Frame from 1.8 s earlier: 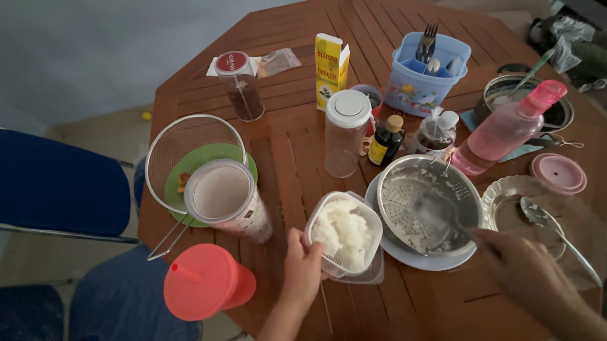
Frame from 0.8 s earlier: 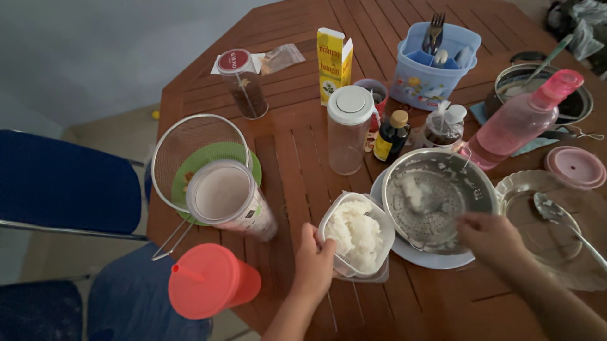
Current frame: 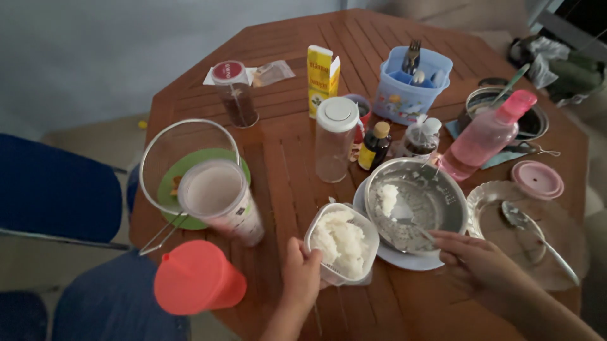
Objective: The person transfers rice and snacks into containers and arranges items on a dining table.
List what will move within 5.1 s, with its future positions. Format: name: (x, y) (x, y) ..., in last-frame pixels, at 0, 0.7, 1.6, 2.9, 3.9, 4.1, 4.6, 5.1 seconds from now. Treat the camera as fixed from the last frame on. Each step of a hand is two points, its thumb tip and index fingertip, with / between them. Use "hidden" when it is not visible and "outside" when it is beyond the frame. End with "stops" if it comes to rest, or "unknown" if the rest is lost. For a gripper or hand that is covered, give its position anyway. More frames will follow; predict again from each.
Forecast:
clear plastic container of rice: (341, 242) (333, 226) (325, 214) (354, 199) (344, 198) (345, 200) (359, 204) (359, 196)
metal serving spoon: (414, 224) (363, 215) (336, 208) (416, 165) (431, 175) (432, 185) hidden hidden
left hand: (319, 251)/(310, 250) (314, 232)/(306, 231) (308, 223)/(304, 220) (336, 211)/(328, 214) (326, 212)/(319, 215) (327, 213)/(321, 216) (341, 217)/(333, 218) (340, 209)/(333, 211)
right hand: (442, 240)/(429, 236) (392, 244)/(388, 229) (379, 257)/(357, 221) (436, 179)/(430, 181) (453, 193)/(451, 185) (451, 197)/(451, 195) (371, 159)/(362, 153) (363, 153)/(363, 151)

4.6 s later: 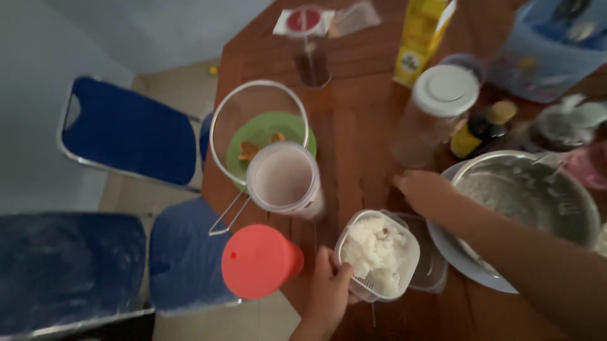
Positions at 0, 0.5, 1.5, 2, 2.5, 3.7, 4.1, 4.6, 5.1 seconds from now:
clear plastic container of rice: (377, 255) (378, 245) (379, 233) (351, 168) (239, 159) outside outside outside outside
clear plastic lid: (425, 258) (425, 258) (437, 199) (421, 87) (269, 22) outside outside outside outside
left hand: (350, 266)/(341, 262) (350, 257)/(342, 255) (346, 249)/(341, 246) (326, 197)/(314, 190) (247, 188)/(194, 193) outside outside outside outside
right hand: (408, 196)/(399, 185) (394, 195)/(395, 191) (443, 236)/(443, 227) (432, 137)/(432, 130) (286, 28)/outside outside outside outside outside

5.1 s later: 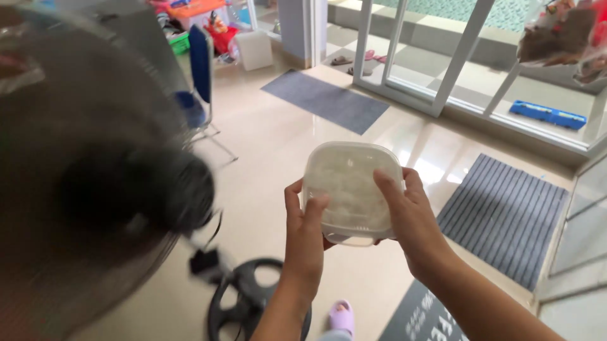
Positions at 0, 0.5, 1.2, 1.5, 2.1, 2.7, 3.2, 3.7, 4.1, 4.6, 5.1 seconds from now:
clear plastic container of rice: (351, 194) (317, 93) (230, 60) (165, 46) (99, 63) outside outside outside outside outside (36, 55)
clear plastic lid: (352, 188) (316, 89) (229, 58) (163, 44) (97, 63) outside outside outside outside outside (36, 55)
left hand: (320, 194)/(314, 182) (287, 69)/(296, 86) (202, 49)/(212, 63) (144, 52)/(149, 64) (69, 65)/(83, 74) outside outside outside outside outside (43, 38)/(56, 63)
right hand: (382, 171)/(380, 176) (325, 63)/(330, 75) (225, 34)/(226, 46) (174, 32)/(171, 46) (95, 47)/(96, 64) outside outside outside outside outside outside

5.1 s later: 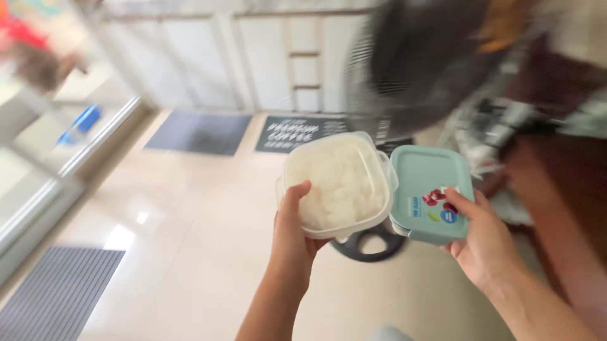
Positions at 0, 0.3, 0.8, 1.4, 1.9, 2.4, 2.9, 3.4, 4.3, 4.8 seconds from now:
clear plastic container of rice: (336, 186) (268, 132) (257, 27) outside outside outside outside outside outside outside
clear plastic lid: (336, 183) (268, 130) (257, 25) outside outside outside outside outside outside outside
teal snap-on lid: (431, 192) (347, 129) (316, 44) (374, 4) outside outside outside outside outside outside
rectangular glass container: (425, 227) (340, 153) (352, 66) (359, 11) outside outside outside outside outside outside
left hand: (303, 185)/(320, 183) (238, 130)/(256, 140) (239, 27)/(256, 44) outside outside outside outside outside outside outside
right hand: (453, 191)/(446, 182) (365, 127)/(363, 125) (332, 52)/(337, 54) (389, 11)/(392, 17) outside outside outside outside outside outside

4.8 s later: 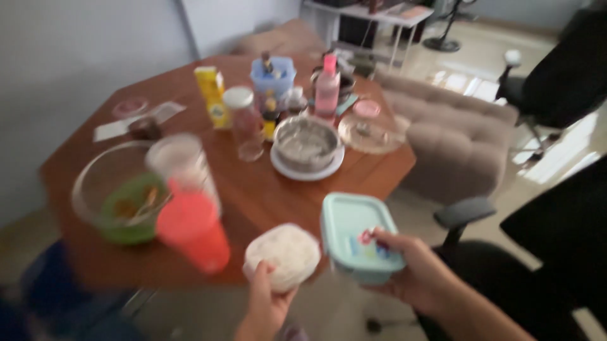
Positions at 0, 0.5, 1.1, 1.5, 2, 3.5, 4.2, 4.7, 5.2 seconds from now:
clear plastic container of rice: (283, 257) (272, 165) (324, 97) stops
clear plastic lid: (283, 254) (270, 169) (328, 102) stops
teal snap-on lid: (361, 234) (336, 200) (323, 196) (328, 172) (320, 120) (351, 126) (330, 97) (320, 73) (350, 70)
rectangular glass container: (357, 263) (337, 207) (325, 197) (330, 172) (322, 122) (330, 150) (326, 117) (323, 101) (301, 84)
left hand: (267, 265)/(272, 255) (269, 213)/(264, 208) (309, 197)/(307, 201) (311, 166)/(311, 174) (304, 109)/(303, 120) (333, 109)/(350, 114) (301, 91)/(329, 92) (296, 84)/(321, 83) (263, 72)/(292, 78)
right hand: (380, 233)/(363, 241) (343, 190)/(341, 197) (329, 185)/(327, 194) (333, 156)/(329, 168) (326, 107)/(319, 115) (330, 99)/(322, 103) (326, 76)/(322, 74) (332, 84)/(333, 71) (379, 66)/(373, 66)

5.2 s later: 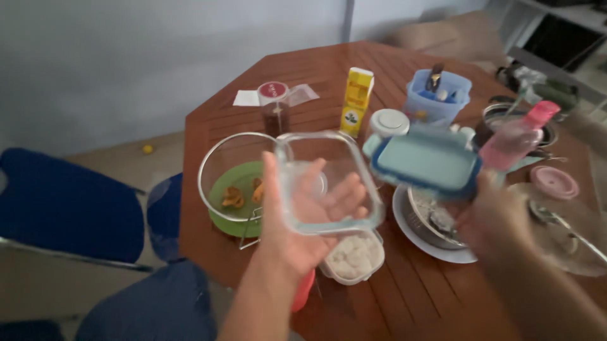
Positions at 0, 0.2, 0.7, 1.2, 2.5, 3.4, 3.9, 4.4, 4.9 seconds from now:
teal snap-on lid: (424, 164) (405, 201) (367, 242) (396, 205) hidden hidden hidden hidden hidden
rectangular glass container: (327, 184) (290, 159) (209, 148) (223, 165) (297, 161) (297, 155) (289, 158) (297, 154) (292, 154)
golden fried snack piece: (232, 197) (232, 197) (232, 197) (232, 197) hidden (263, 108) (266, 116) stops
small brown fried snack piece: (258, 185) (258, 185) (258, 185) (258, 185) (258, 185) (258, 185) (258, 185) (320, 140) (278, 87)
left hand: (265, 160)/(318, 165) (228, 148)/(300, 139) (156, 132)/(223, 121) (179, 151)/(227, 154) (266, 142)/(296, 154) (272, 137)/(300, 142) (263, 140)/(293, 148) (267, 134)/(299, 142) (265, 138)/(293, 143)
right hand: (479, 169)/(467, 160) (447, 209)/(445, 203) (398, 255)/(403, 256) (419, 134)/(416, 128) (334, 174)/(329, 166) (295, 146)/(290, 133) (339, 135)/(350, 129) (327, 198)/(333, 193) (330, 145)/(341, 139)

